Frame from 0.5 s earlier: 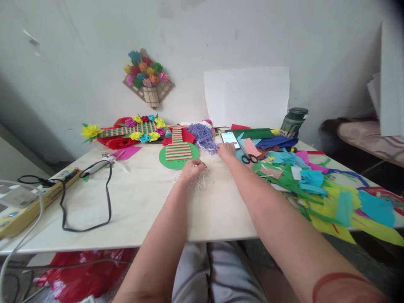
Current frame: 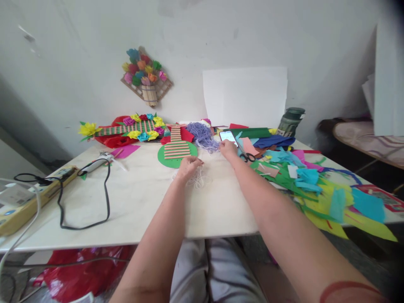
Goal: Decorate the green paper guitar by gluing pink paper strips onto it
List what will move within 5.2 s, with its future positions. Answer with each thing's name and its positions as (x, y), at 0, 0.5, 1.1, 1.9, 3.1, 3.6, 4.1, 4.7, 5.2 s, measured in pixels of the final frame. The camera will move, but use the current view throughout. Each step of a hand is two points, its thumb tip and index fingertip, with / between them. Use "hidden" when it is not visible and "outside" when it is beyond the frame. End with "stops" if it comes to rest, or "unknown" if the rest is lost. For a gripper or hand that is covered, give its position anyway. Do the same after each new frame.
white string: (198, 177) (194, 173) (190, 171) (191, 167) (203, 166) (203, 163) (204, 160) (204, 164) (205, 163)
left hand: (200, 163)/(202, 165) (192, 156)/(193, 159) (187, 155)/(187, 156) (187, 157)/(188, 158) (199, 162)/(199, 166) (201, 160)/(202, 163) (203, 166)/(204, 154) (208, 167)/(207, 157) (209, 166)/(206, 166)
right hand: (221, 144)/(220, 145) (219, 150)/(216, 145) (196, 177)/(195, 172) (226, 155)/(219, 153) (208, 155)/(206, 157) (205, 162)/(206, 165) (210, 161)/(207, 158) (205, 161)/(202, 158) (205, 159)/(202, 156)

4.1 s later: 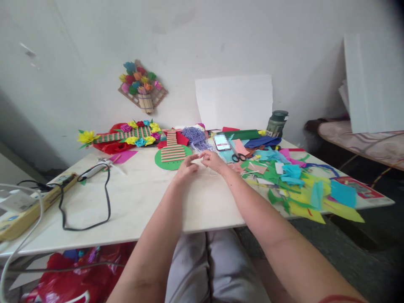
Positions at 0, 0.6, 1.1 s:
left hand: (198, 167)/(198, 156) (202, 167)/(201, 159) (202, 166)/(200, 167)

